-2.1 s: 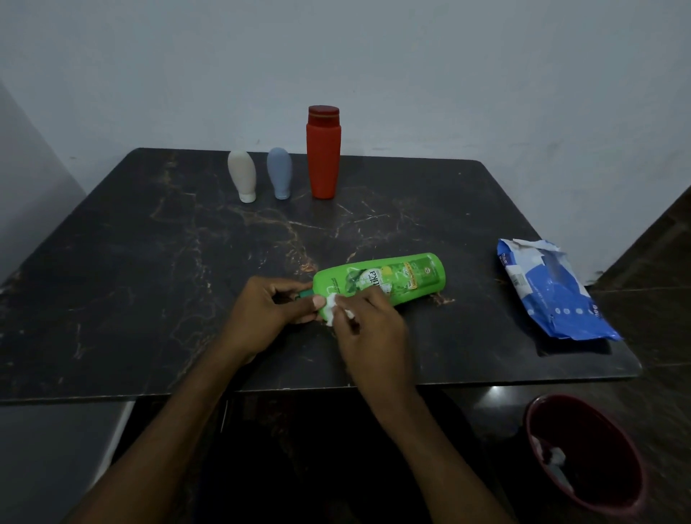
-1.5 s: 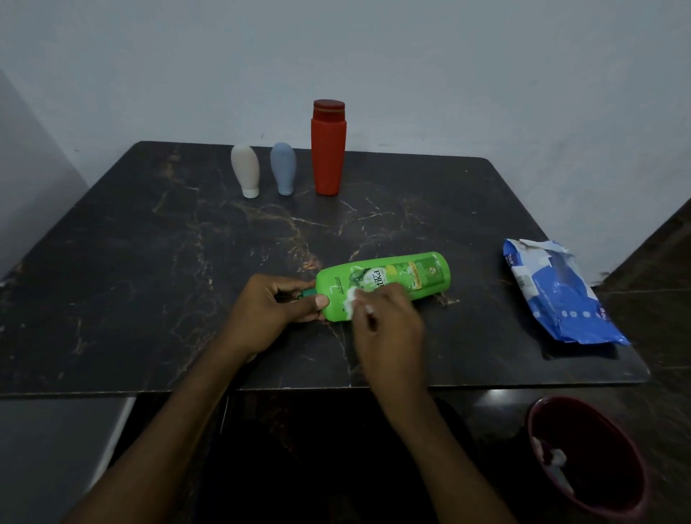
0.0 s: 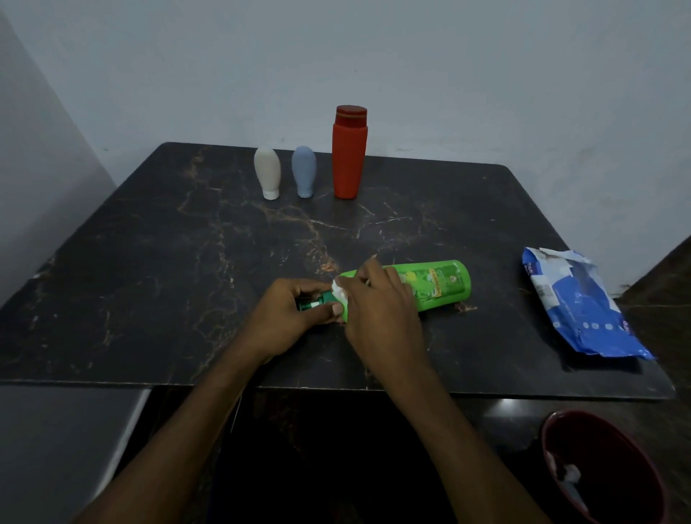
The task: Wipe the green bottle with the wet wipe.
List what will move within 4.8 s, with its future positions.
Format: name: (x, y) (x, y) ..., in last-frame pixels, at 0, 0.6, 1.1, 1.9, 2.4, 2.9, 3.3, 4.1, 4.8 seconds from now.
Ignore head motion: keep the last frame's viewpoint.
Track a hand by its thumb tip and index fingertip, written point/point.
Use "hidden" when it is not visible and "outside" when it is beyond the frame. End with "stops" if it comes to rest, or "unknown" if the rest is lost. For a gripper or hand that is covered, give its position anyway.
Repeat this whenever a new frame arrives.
white wet wipe: (339, 294) (422, 280) (362, 299) (458, 271) (424, 270) (462, 268) (386, 279) (435, 276) (367, 272)
left hand: (337, 307)/(344, 291) (337, 309)/(341, 286) (354, 306)/(344, 286) (351, 310)/(345, 291) (349, 310)/(343, 290) (348, 313)/(340, 290) stops
right hand: (348, 307)/(340, 285) (431, 276)/(428, 280) (370, 294)/(367, 285) (472, 266)/(466, 271) (434, 261)/(430, 256) (476, 269)/(475, 267) (393, 279)/(389, 263) (445, 276)/(443, 263) (368, 293)/(367, 263)

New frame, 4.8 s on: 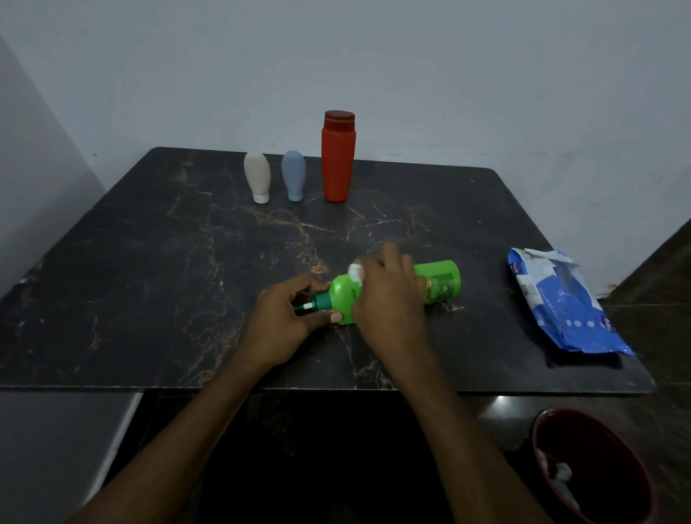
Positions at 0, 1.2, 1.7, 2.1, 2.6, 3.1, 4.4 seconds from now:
white wet wipe: (355, 272) (394, 275) (430, 299) (353, 322) (368, 310) (457, 292) (370, 304)
left hand: (339, 316)/(330, 295) (339, 318)/(329, 294) (351, 328)/(340, 296) (345, 329)/(332, 300) (339, 328)/(325, 307) (339, 329)/(325, 308) (334, 329)/(330, 312)
right hand: (356, 293)/(355, 263) (405, 288)/(397, 265) (440, 295)/(438, 285) (354, 318)/(350, 312) (373, 307)/(370, 315) (467, 285)/(466, 286) (373, 302)/(370, 295)

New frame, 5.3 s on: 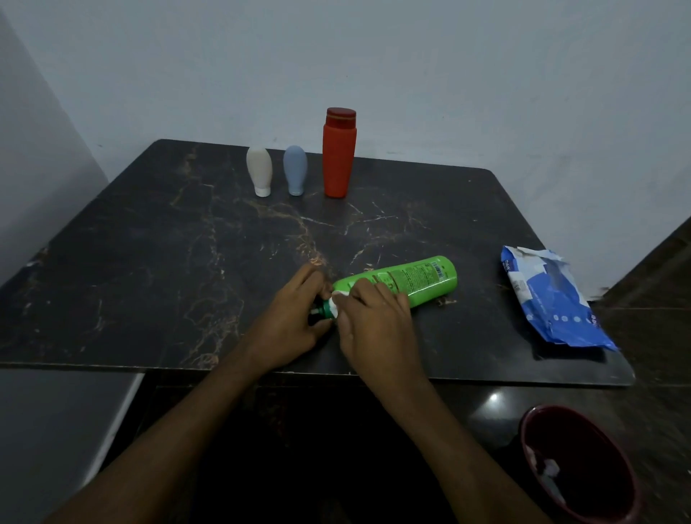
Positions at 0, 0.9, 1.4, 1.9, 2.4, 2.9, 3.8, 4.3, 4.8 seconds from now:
white wet wipe: (336, 303) (346, 292) (334, 289) (431, 262) (443, 256) (406, 265) (378, 290) (389, 294) (410, 290)
left hand: (331, 319)/(328, 301) (342, 310)/(331, 301) (334, 311)/(329, 297) (339, 310)/(333, 287) stops
right hand: (343, 307)/(339, 300) (355, 287)/(350, 292) (342, 295)/(339, 284) (435, 257)/(433, 255) (451, 252)/(445, 254) (415, 258)/(408, 253) (385, 291)/(380, 279) (392, 295)/(390, 280) (417, 289)/(413, 281)

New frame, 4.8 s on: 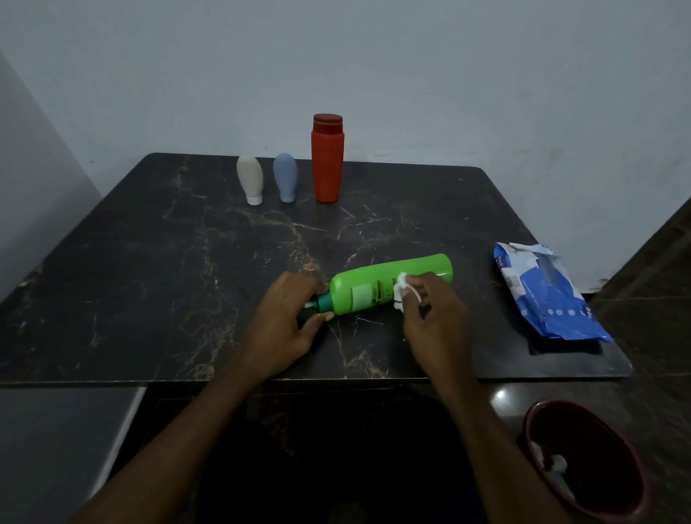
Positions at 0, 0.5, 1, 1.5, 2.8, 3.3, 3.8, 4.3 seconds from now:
white wet wipe: (403, 291) (426, 292) (422, 298) (426, 309) (362, 312) (415, 302) (378, 313) (444, 290)
left hand: (329, 316)/(325, 292) (312, 315)/(323, 307) (336, 325)/(336, 291) (340, 325)/(333, 291) (340, 323)/(333, 300) stops
right hand: (409, 289)/(405, 282) (434, 292)/(432, 277) (431, 294)/(425, 279) (434, 308)/(426, 292) (374, 315)/(367, 299) (426, 305)/(421, 287) (387, 315)/(381, 295) (456, 287)/(452, 276)

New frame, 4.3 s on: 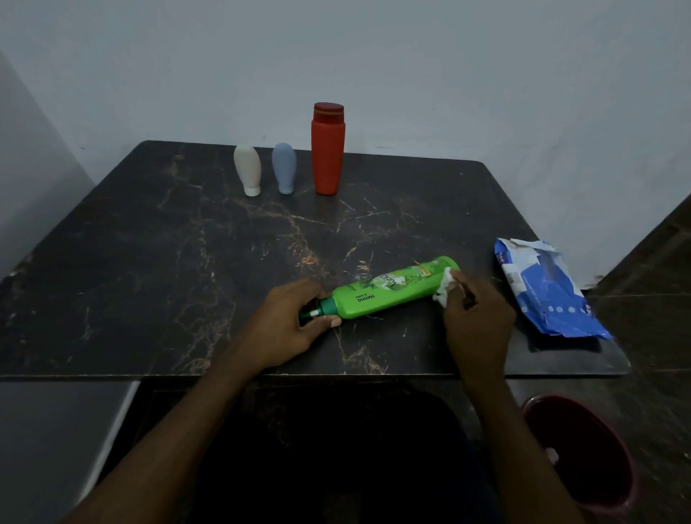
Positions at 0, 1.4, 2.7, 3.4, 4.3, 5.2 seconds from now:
green pump bottle: (390, 288) (329, 231) (317, 281) (320, 282) (317, 268) (308, 256)
white wet wipe: (445, 286) (359, 287) (386, 260) (383, 255) (399, 260) (408, 260)
left hand: (340, 317)/(330, 300) (365, 220)/(314, 156) (362, 299)/(363, 222) (358, 312)/(366, 232) (353, 293)/(353, 212) (340, 276)/(326, 207)
right hand: (456, 283)/(453, 272) (366, 279)/(351, 270) (395, 270)/(394, 251) (397, 253)/(393, 247) (395, 255)/(386, 240) (415, 223)/(405, 222)

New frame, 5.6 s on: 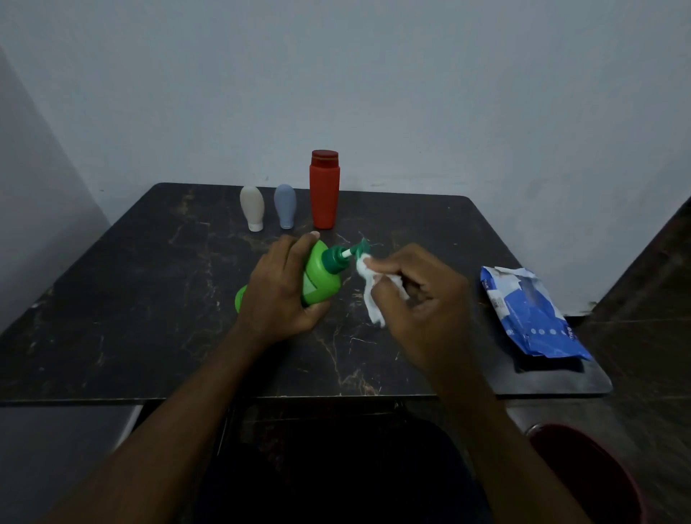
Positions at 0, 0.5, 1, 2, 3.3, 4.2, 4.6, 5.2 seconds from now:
green pump bottle: (302, 279) (303, 276) (306, 278) (305, 277) (316, 270) (279, 275) (291, 277) (286, 274)
white wet wipe: (375, 290) (381, 296) (372, 261) (383, 246) (361, 282) (362, 296) (354, 278) (335, 291)
left hand: (333, 294)/(317, 234) (331, 294)/(316, 232) (334, 294)/(319, 233) (336, 293)/(321, 234) (329, 290)/(314, 227) (254, 228)/(260, 247) (277, 245)/(292, 265) (278, 243)/(291, 258)
right hand: (376, 271)/(372, 263) (382, 269)/(380, 277) (385, 246)/(381, 230) (370, 242)/(367, 230) (352, 260)/(344, 274) (361, 296)/(358, 287) (345, 279)/(345, 270) (346, 292)/(335, 285)

